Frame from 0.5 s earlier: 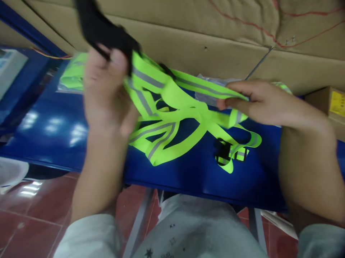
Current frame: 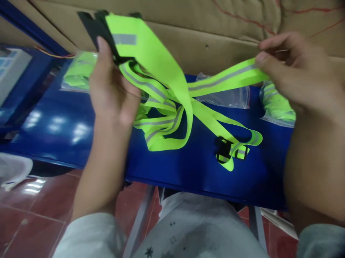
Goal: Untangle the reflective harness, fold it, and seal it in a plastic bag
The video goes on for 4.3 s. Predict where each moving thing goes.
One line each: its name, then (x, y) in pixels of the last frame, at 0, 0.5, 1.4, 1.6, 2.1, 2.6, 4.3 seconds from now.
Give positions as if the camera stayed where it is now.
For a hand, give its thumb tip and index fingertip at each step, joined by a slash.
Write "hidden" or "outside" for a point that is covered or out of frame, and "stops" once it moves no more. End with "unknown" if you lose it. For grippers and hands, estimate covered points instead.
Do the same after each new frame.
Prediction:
neon yellow reflective harness: (172, 97) (185, 115) (184, 107) (186, 109) (183, 104) (192, 121) (207, 101)
left hand: (112, 37)/(118, 40) (174, 84)/(162, 88) (156, 65)/(154, 65) (160, 71)/(156, 70) (136, 52)/(133, 65) (175, 91)/(188, 77) (166, 93)/(157, 63)
right hand: (259, 57)/(256, 48) (187, 108)/(195, 101) (191, 100)/(192, 90) (184, 112)/(185, 112) (197, 114)/(206, 125) unknown

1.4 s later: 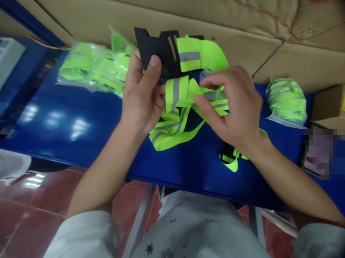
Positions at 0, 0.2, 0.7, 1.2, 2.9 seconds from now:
neon yellow reflective harness: (189, 104) (191, 107) (187, 101) (198, 120) (211, 98)
left hand: (161, 57)/(157, 57) (165, 64)/(160, 63) (137, 41)/(134, 57) (181, 86)/(196, 71) (168, 89)/(159, 57)
right hand: (197, 96)/(197, 86) (188, 110)/(189, 110) (201, 112)/(210, 124) unknown

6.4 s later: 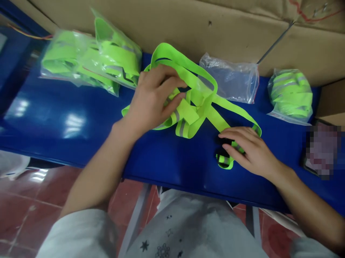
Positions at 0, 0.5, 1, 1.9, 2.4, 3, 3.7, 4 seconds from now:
neon yellow reflective harness: (189, 100) (191, 99) (193, 99) (194, 101) (194, 101) (194, 101) (175, 104) (183, 110)
left hand: (184, 95)/(184, 86) (190, 121)/(200, 100) (193, 119)/(195, 115) (197, 125)/(195, 122) (197, 124)/(195, 122) (196, 121)/(195, 119) (121, 62)/(101, 33) (170, 103)/(173, 98)
right hand: (226, 146)/(220, 137) (222, 149)/(224, 131) (228, 151)/(221, 135) (270, 138)/(307, 113) (266, 138)/(294, 117) (269, 137)/(293, 114) (244, 160)/(245, 149) (240, 167)/(242, 155)

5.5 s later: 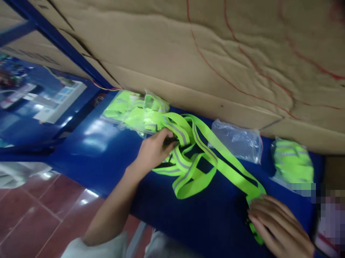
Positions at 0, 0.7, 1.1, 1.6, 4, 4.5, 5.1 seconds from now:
neon yellow reflective harness: (194, 154) (205, 170) (202, 168) (198, 163) (170, 192) (172, 192) (192, 175)
left hand: (173, 143)/(170, 138) (201, 162)/(203, 137) (218, 175)/(222, 150) (175, 131)/(185, 111) outside outside outside/(96, 244)
right hand: (254, 216)/(246, 211) (256, 226)/(247, 201) (246, 208)/(243, 198) (253, 202)/(250, 190) (181, 238)/(169, 207) (158, 158)/(160, 156) (190, 122)/(195, 120)

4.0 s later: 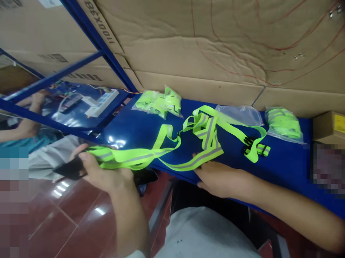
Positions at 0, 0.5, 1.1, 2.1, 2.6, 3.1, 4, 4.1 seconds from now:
neon yellow reflective harness: (189, 140) (189, 144) (202, 138) (207, 133) (205, 133) (204, 137) (203, 134) (203, 133)
left hand: (87, 146)/(92, 146) (95, 177)/(105, 167) (140, 167)/(145, 160) (150, 163)/(149, 158) (147, 163)/(145, 159) (139, 163)/(135, 161) (149, 163)/(147, 159) (149, 163)/(147, 160)
right hand: (199, 179)/(188, 161) (175, 130)/(176, 130) (198, 105)/(201, 104) (178, 133)/(172, 126) (168, 154)/(176, 149) (188, 142)/(183, 138) (200, 113)/(191, 101) (200, 113)/(191, 100)

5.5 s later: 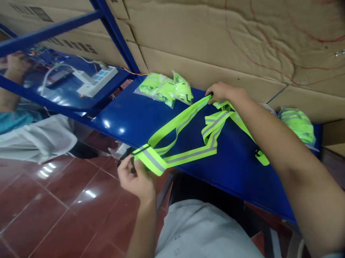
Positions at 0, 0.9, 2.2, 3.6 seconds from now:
neon yellow reflective harness: (202, 130) (201, 126) (211, 124) (212, 123)
left hand: (137, 159)/(130, 157) (146, 153)/(138, 150) (143, 137)/(138, 133) (207, 147)/(203, 131)
right hand: (209, 102)/(206, 97) (211, 118)/(206, 113) (212, 159)/(204, 154) (234, 157)/(227, 153)

